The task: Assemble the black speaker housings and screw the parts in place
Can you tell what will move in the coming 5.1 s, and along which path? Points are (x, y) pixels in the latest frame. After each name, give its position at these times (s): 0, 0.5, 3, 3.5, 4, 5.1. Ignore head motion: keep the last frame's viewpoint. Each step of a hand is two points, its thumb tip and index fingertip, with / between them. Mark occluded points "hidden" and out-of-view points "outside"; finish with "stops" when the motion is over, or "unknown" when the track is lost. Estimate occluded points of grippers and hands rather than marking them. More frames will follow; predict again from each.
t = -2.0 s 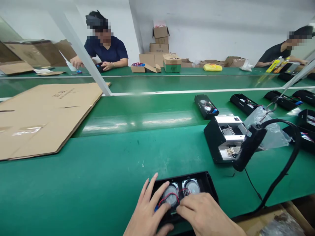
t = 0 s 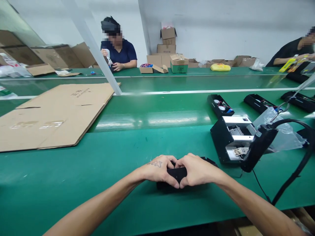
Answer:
black speaker housing: (186, 174) (187, 174) (193, 181) (193, 183) (193, 182) (192, 179)
black electric screwdriver: (258, 149) (258, 149) hidden hidden outside (312, 137)
left hand: (181, 191)/(169, 181) (182, 190)/(169, 182) (186, 198)/(184, 196) (186, 197)/(183, 197) (188, 198)/(183, 196) (189, 195)/(184, 194)

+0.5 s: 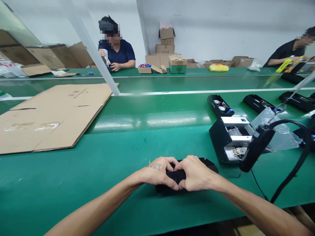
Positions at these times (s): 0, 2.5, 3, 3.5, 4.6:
black speaker housing: (186, 174) (192, 182) (193, 183) (192, 182) (191, 180)
black electric screwdriver: (256, 149) hidden hidden outside (311, 137)
left hand: (182, 191)/(169, 183) (185, 198)/(184, 197) (185, 197)/(183, 198) (188, 199)/(182, 197) (188, 195)/(184, 195)

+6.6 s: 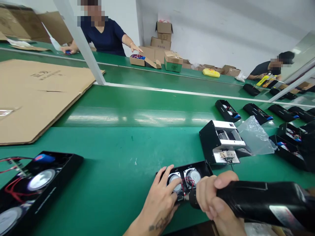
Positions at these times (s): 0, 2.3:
black electric screwdriver: (251, 200) (274, 235)
right hand: (213, 198)/(218, 191) (242, 230)/(245, 218)

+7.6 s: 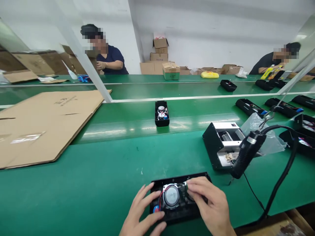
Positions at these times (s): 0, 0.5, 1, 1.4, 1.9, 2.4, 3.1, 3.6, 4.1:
black speaker housing: (181, 198) (184, 199) (183, 198) (183, 199) (185, 191) (182, 181) (184, 188) (184, 197) (187, 191)
black electric screwdriver: (248, 155) (248, 155) (248, 155) (248, 155) (248, 155) (248, 155) (248, 155) (261, 167) (287, 144)
small green circuit board: (186, 191) (172, 217) (177, 208) hidden hidden hidden hidden (182, 210) (187, 202)
left hand: (157, 216)/(162, 215) (166, 220)/(167, 214) (161, 215)/(169, 209) (170, 215)/(173, 211) (175, 214)/(175, 205) (178, 198)/(160, 189) (173, 214)/(172, 205) (171, 214)/(170, 213) (178, 202)/(177, 207)
right hand: (190, 189)/(186, 190) (180, 207)/(172, 210) (190, 208)/(178, 211) (191, 217)/(179, 218) (184, 215)/(173, 207) (178, 196)/(177, 188) (185, 198)/(179, 185) (237, 160)/(243, 156) (254, 138)/(264, 141)

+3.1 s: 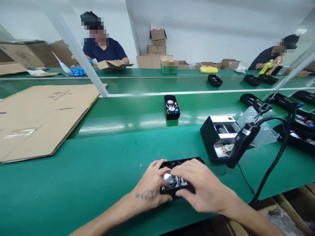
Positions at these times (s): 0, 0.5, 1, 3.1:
black speaker housing: (181, 177) (181, 186) (184, 180) (186, 176)
black electric screwdriver: (242, 146) (253, 156) (277, 133) (310, 168)
small green circuit board: hidden (180, 197) (185, 190) (187, 187)
left hand: (171, 201)/(170, 192) (169, 201)/(168, 200) (175, 190)/(174, 194) (179, 192)/(176, 192)
right hand: (182, 185)/(176, 173) (232, 151)/(237, 147) (248, 129)/(257, 132) (267, 145)/(282, 144)

